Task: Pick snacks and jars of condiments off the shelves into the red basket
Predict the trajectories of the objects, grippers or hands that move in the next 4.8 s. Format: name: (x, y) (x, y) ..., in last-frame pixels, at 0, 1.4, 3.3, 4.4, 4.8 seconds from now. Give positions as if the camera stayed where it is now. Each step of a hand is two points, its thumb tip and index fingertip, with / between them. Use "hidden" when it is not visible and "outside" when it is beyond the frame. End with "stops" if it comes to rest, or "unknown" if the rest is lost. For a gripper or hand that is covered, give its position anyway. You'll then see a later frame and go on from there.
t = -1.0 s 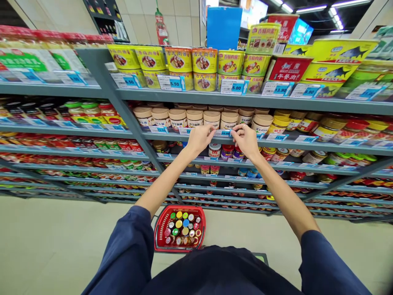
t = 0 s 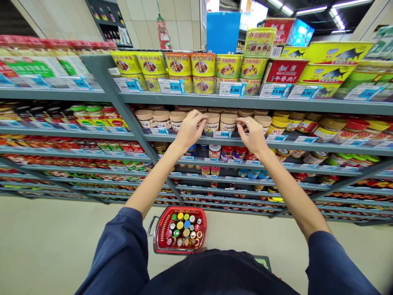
gold-lidded jar with black and red label: (186, 233) (186, 233) (186, 233) (184, 231) (188, 220)
left hand: (206, 121)/(209, 119) (212, 122)/(213, 114) (191, 286)/(192, 287) (182, 283)/(185, 285) (192, 229)/(188, 215)
right hand: (237, 125)/(234, 119) (232, 122)/(229, 120) (203, 241)/(205, 241) (187, 229)/(190, 227) (192, 222)/(192, 211)

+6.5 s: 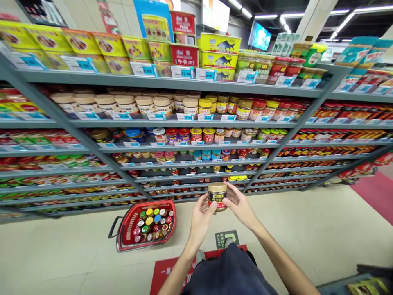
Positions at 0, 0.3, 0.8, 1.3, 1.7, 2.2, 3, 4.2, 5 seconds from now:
gold-lidded jar with black and red label: (217, 197) (228, 185) (249, 178) (207, 181) (174, 186) (214, 171) (280, 170) (338, 193) (281, 195)
left hand: (217, 201)/(212, 193) (228, 189)/(221, 185) (253, 181)/(239, 180) (206, 185)/(200, 181) (172, 190)/(172, 185) (210, 177)/(208, 170) (284, 176)/(265, 166) (349, 200)/(321, 191) (287, 204)/(265, 192)
right hand: (223, 199)/(223, 181) (235, 189)/(232, 173) (254, 181)/(247, 168) (212, 183)/(211, 168) (179, 189)/(185, 171) (222, 177)/(224, 162) (286, 178)/(281, 160) (344, 201)/(330, 185) (287, 202)/(281, 183)

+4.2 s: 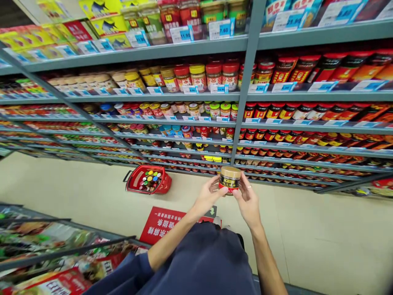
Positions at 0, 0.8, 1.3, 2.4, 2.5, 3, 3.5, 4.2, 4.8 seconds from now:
gold-lidded jar with black and red label: (230, 180) (157, 165) (132, 164) (89, 151) (85, 151) (74, 150) (61, 129) (80, 110) (96, 109)
left hand: (229, 188)/(225, 176) (149, 172)/(160, 163) (125, 168)/(138, 163) (78, 155)/(97, 151) (74, 154)/(94, 150) (64, 152)/(82, 151) (59, 136)/(69, 130) (83, 115)/(77, 104) (93, 113)/(94, 104)
right hand: (233, 190)/(241, 172) (159, 173)/(171, 157) (130, 169)/(146, 156) (84, 156)/(104, 146) (80, 155)/(100, 146) (71, 152)/(89, 144) (53, 133)/(69, 122) (81, 114)/(79, 104) (98, 114)/(100, 106)

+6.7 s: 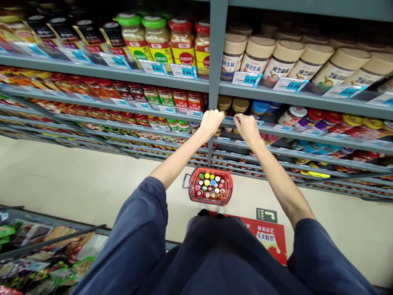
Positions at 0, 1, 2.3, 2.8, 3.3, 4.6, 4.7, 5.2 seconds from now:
yellow-lidded jar of pickled peppers: hidden hidden hidden hidden hidden (246, 196) (260, 200) (300, 220)
right hand: (236, 119)/(234, 117) (243, 113)/(241, 106) (236, 182)/(234, 184) (215, 202)/(218, 202) (210, 196)/(210, 194) (259, 205)/(258, 195) (273, 210)/(272, 198) (315, 228)/(306, 213)

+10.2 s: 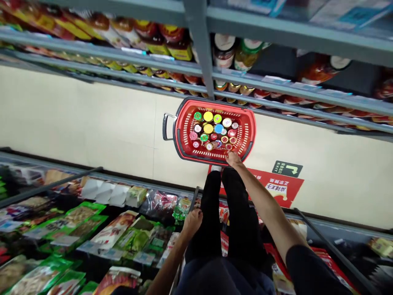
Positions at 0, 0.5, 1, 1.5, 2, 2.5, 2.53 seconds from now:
green-lidded jar of pickled peppers: (204, 138) (204, 138) (203, 141) (283, 271) hidden hidden hidden
right hand: (226, 156)/(227, 154) (208, 142)/(209, 134) (204, 142)/(205, 136) unknown

